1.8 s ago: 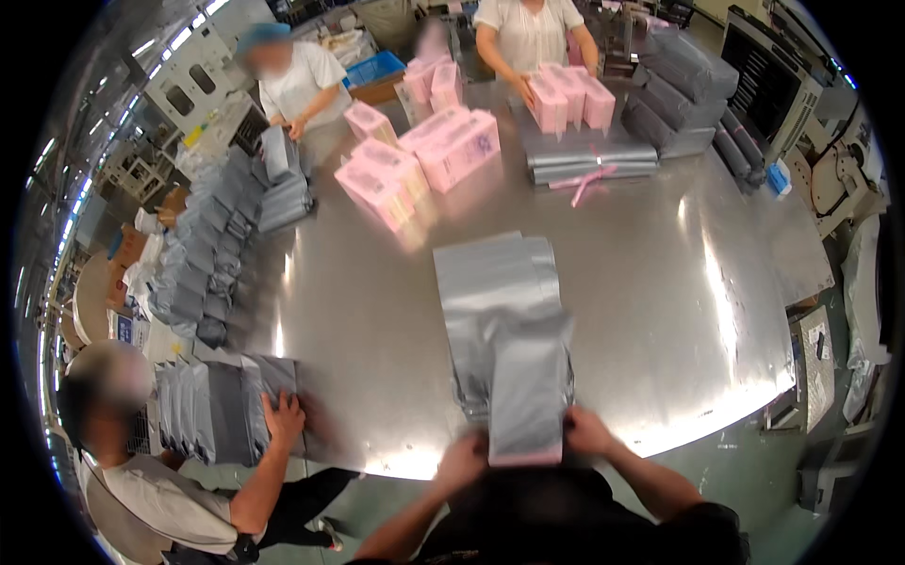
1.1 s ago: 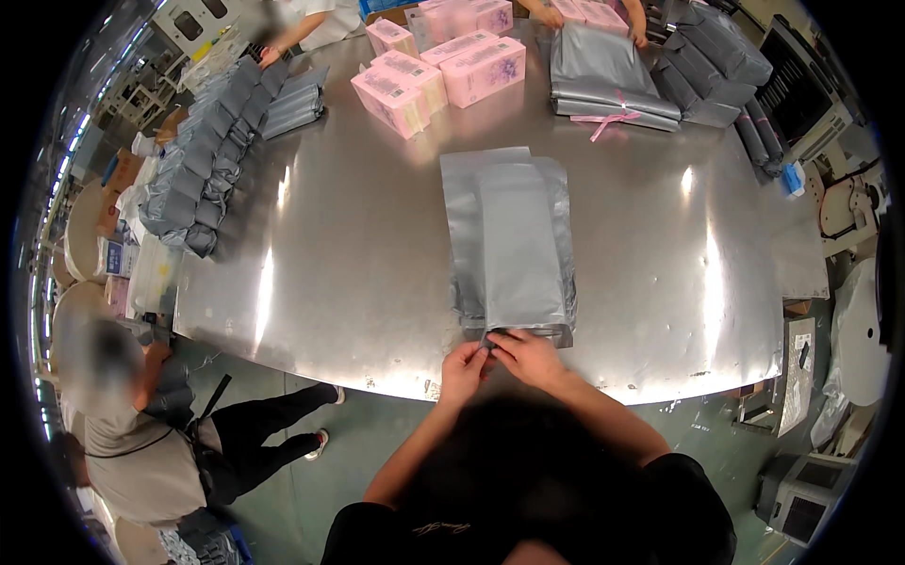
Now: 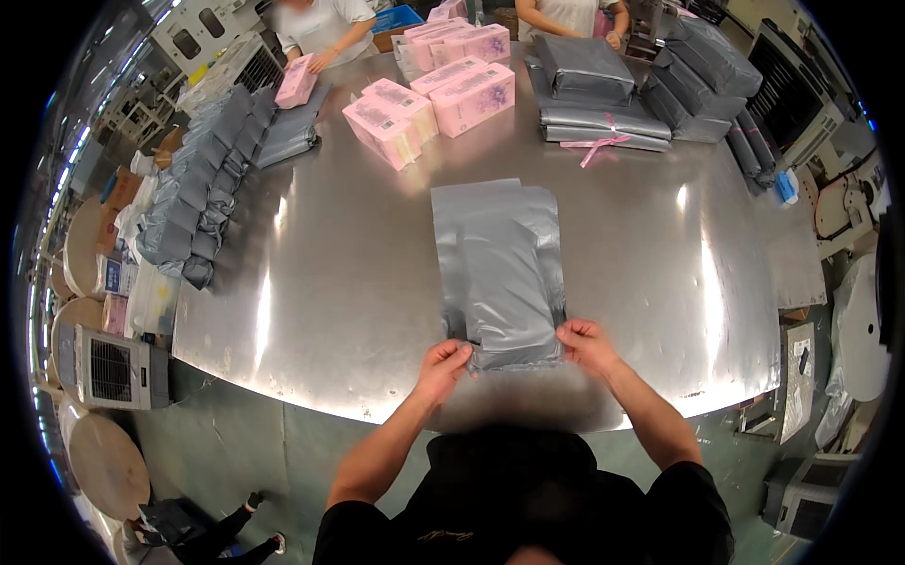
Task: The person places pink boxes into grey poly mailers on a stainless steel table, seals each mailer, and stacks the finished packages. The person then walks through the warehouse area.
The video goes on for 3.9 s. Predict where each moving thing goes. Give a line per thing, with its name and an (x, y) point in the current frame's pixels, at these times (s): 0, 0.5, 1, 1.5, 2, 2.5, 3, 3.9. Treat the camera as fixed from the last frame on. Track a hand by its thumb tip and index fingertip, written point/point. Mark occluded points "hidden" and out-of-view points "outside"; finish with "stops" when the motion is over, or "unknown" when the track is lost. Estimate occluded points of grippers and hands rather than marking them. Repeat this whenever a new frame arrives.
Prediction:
grey poly mailer: (509, 285) (337, 353) (305, 342) stops
grey poly mailer: hidden hidden hidden (498, 269) (504, 263) (498, 249) stops
pink floral box: (403, 106) (403, 106) (398, 97) (579, 241) (524, 367) (519, 359) stops
left hand: (469, 350)/(474, 353) (326, 420)/(283, 372) (338, 361)/(325, 322) (483, 323)/(486, 307) (471, 309)/(470, 304) (464, 297)/(462, 294) (463, 298)/(463, 297) (461, 328)/(456, 321)
right hand: (562, 330)/(558, 336) (397, 395)/(370, 371) (377, 144)/(391, 120) (645, 280)/(639, 248) (549, 417)/(555, 382) (549, 295)/(547, 285) (542, 369)/(541, 362) (544, 330)/(545, 315)

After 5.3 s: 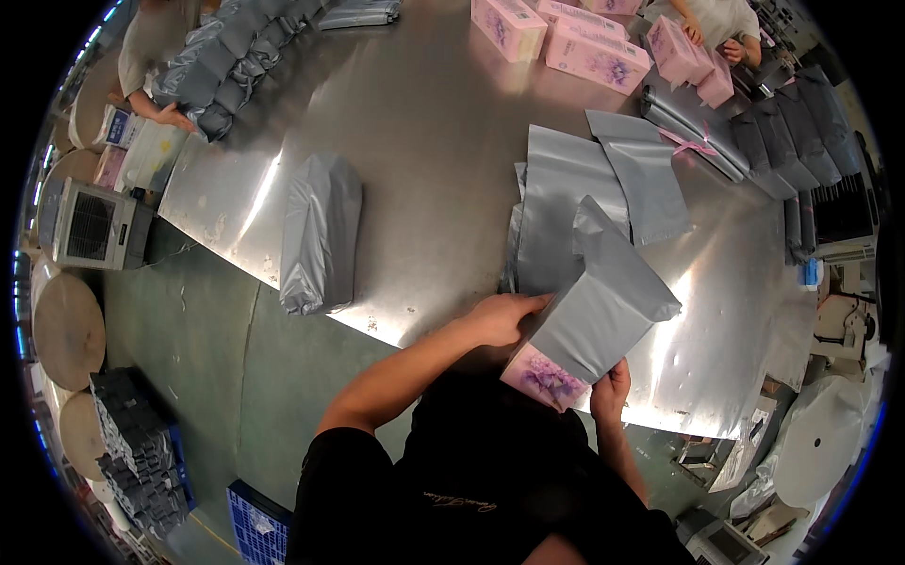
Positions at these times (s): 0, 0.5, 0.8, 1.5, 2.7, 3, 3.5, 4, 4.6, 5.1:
grey poly mailer: (605, 299) (615, 306) (624, 313) (633, 406) (574, 247) (573, 254) (575, 251) (572, 257) (567, 244) (451, 234)
pink floral box: (547, 376) (545, 374) (544, 364) (536, 347) hidden hidden hidden hidden hidden hidden
left hand: (519, 328)/(552, 295) (521, 308)/(531, 299) (515, 309)/(526, 299) (516, 312)/(534, 299) (501, 309)/(501, 299) (498, 325)/(493, 311) (485, 330)/(488, 322) (468, 325)/(502, 321) (506, 277)/(507, 283) (403, 309)/(428, 307)
right hand: (600, 365)/(600, 356) (613, 348)/(614, 333) (628, 338)/(621, 330) (646, 355)/(640, 368) (582, 355)/(582, 348) (541, 322)/(544, 321) (503, 337)/(501, 323) (613, 448)/(611, 436) (602, 296)/(595, 298) (453, 299)/(469, 241)

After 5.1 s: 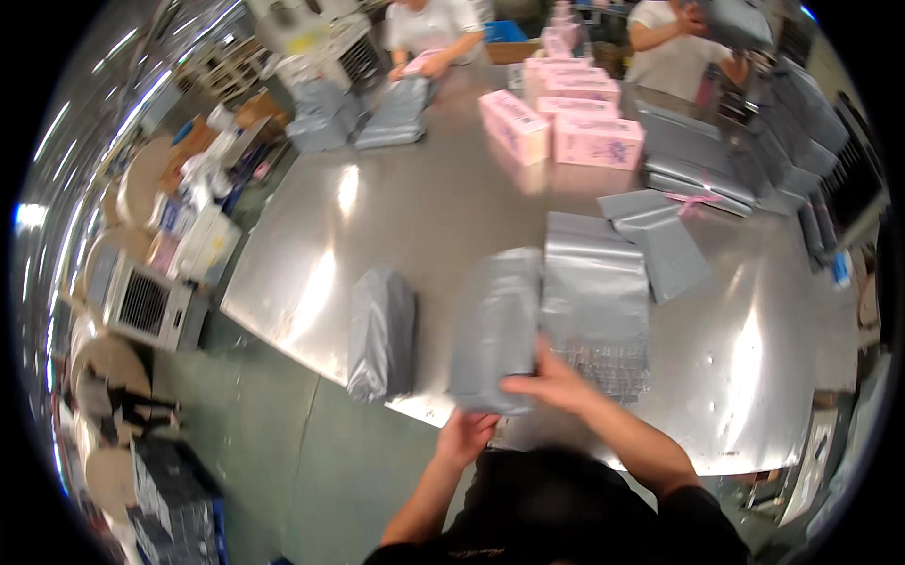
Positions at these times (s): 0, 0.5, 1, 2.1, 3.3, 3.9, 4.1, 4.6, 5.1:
grey poly mailer: (498, 332) (400, 332) stops
crumpled grey poly mailer: (595, 297) (595, 297) (595, 297) (597, 313) (599, 310) (606, 309) (614, 296) (601, 307) (585, 336)
left hand: (463, 400)/(485, 397) (523, 366)/(518, 345) (546, 391)/(543, 343) (578, 391)/(575, 395) (571, 383)/(559, 377) (569, 359)/(564, 347) (566, 339)/(562, 322) (551, 328)/(555, 327) (507, 383)/(519, 386)
right hand: (503, 385)/(514, 336) (581, 324)/(582, 309) (590, 397)/(580, 357) (597, 350)/(598, 349) (598, 357)/(596, 346) (627, 307)/(634, 305) (640, 286)/(642, 278) (632, 303)/(632, 292) (601, 322)/(601, 315)

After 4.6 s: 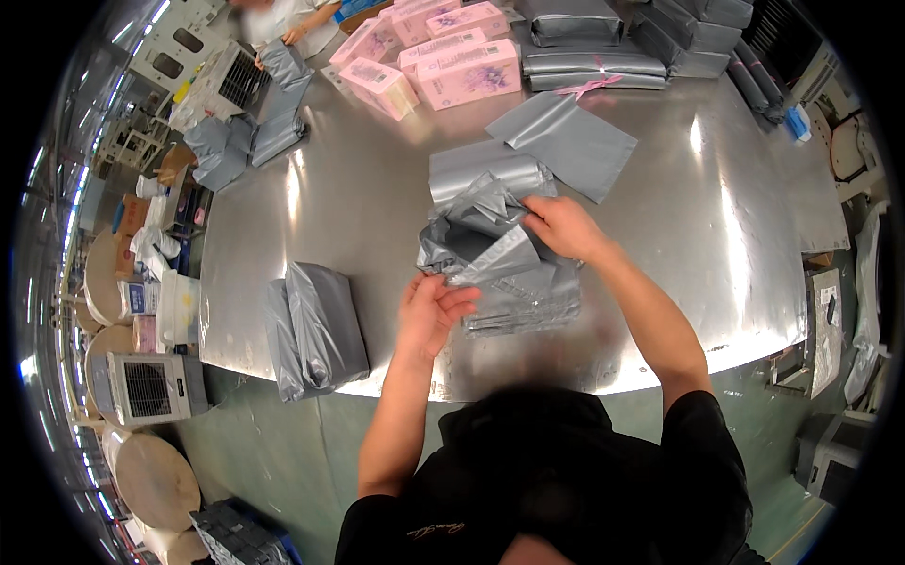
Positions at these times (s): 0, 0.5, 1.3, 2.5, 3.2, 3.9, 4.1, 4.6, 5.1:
crumpled grey poly mailer: (484, 237) (489, 269) (489, 270) (442, 248) (488, 243) (491, 237) (489, 234) (498, 237) (499, 238)
left hand: (438, 276)/(445, 274) (439, 339)/(452, 337) (426, 306)/(446, 302) (429, 321)/(417, 303) (449, 327)/(449, 328) (465, 326)/(453, 313) (462, 325)/(459, 322) (450, 328)/(449, 332) (448, 331)/(448, 320)
right hand: (528, 220)/(526, 208) (505, 249)/(504, 242) (475, 331)/(468, 307) (463, 312)/(451, 290) (473, 314)/(477, 310) (470, 289)/(475, 284) (471, 273)/(477, 267) (471, 302)/(476, 298) (473, 307)/(478, 303)

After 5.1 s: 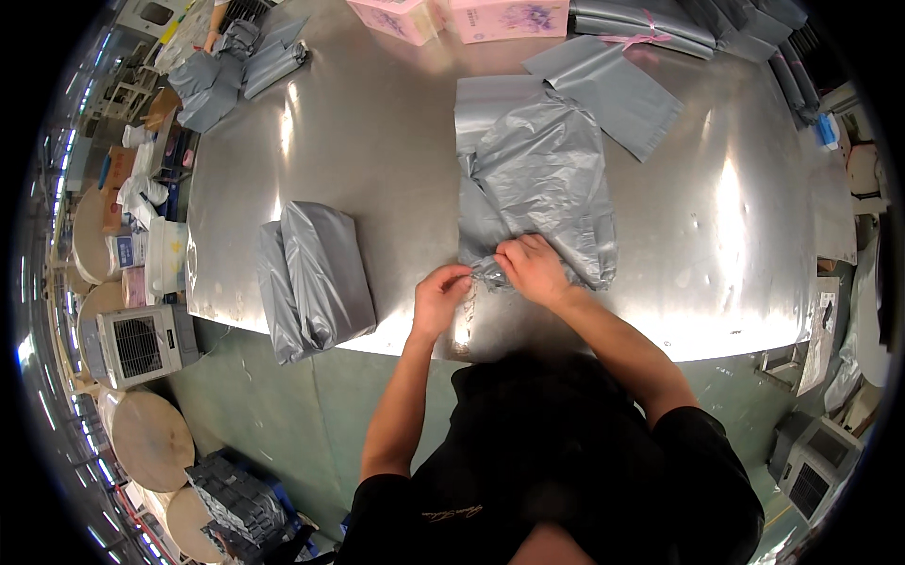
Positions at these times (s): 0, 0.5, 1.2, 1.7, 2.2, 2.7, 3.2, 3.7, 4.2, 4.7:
crumpled grey poly mailer: (534, 184) (538, 182) (536, 181) (538, 183) (542, 179) (494, 234) (298, 251) (604, 332) (762, 381) hidden
left hand: (468, 282)/(468, 270) (465, 283)/(465, 270) (468, 274)/(456, 259) (467, 267)/(454, 260) (463, 279)/(445, 261) (446, 248)/(455, 230) (249, 272)/(259, 244) (537, 315)/(557, 296) (478, 217)/(450, 196) (470, 205)/(463, 216)
right hand: (500, 257)/(506, 254) (503, 261)/(508, 256) (500, 264)/(502, 258) (498, 279)/(489, 270) (555, 243)/(563, 218) (479, 312)/(464, 281) (538, 247)/(537, 217) (566, 322)/(565, 297) (670, 280)/(680, 254) (515, 234)/(507, 204)

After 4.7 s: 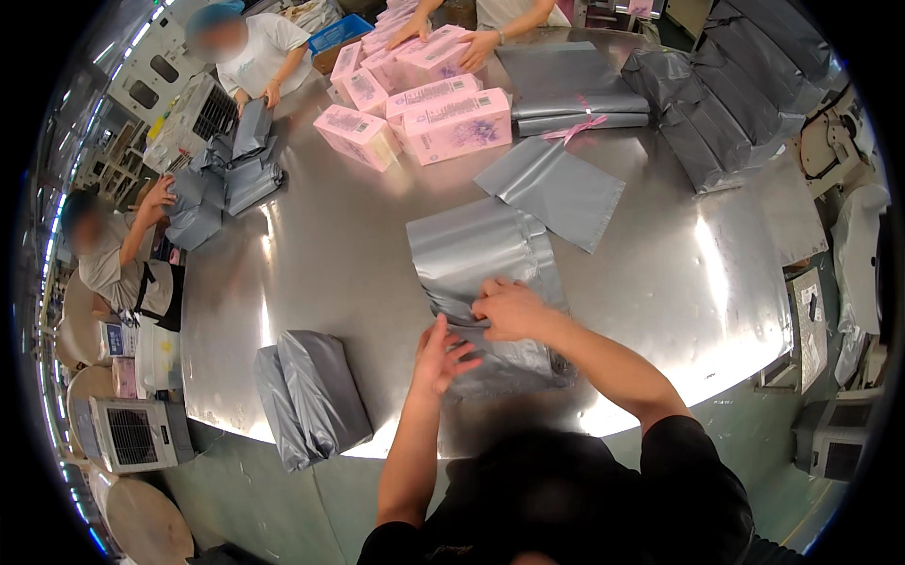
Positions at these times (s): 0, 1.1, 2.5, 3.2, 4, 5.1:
grey poly mailer: (556, 189) (506, 269) (488, 282) (483, 280) (490, 304) (481, 302)
pink floral box: (458, 129) (458, 129) (596, 217) (511, 405) (510, 406) hidden
left hand: (447, 319)/(442, 326) (459, 317)/(431, 295) (469, 241)/(464, 207) (457, 336)/(459, 328) (461, 374)/(449, 353) (477, 400)/(481, 402)
right hand: (489, 339)/(479, 313) (490, 344)/(490, 326) (635, 262)/(640, 204) (535, 436)/(535, 392) (540, 346)/(543, 338) (494, 386)/(490, 377)

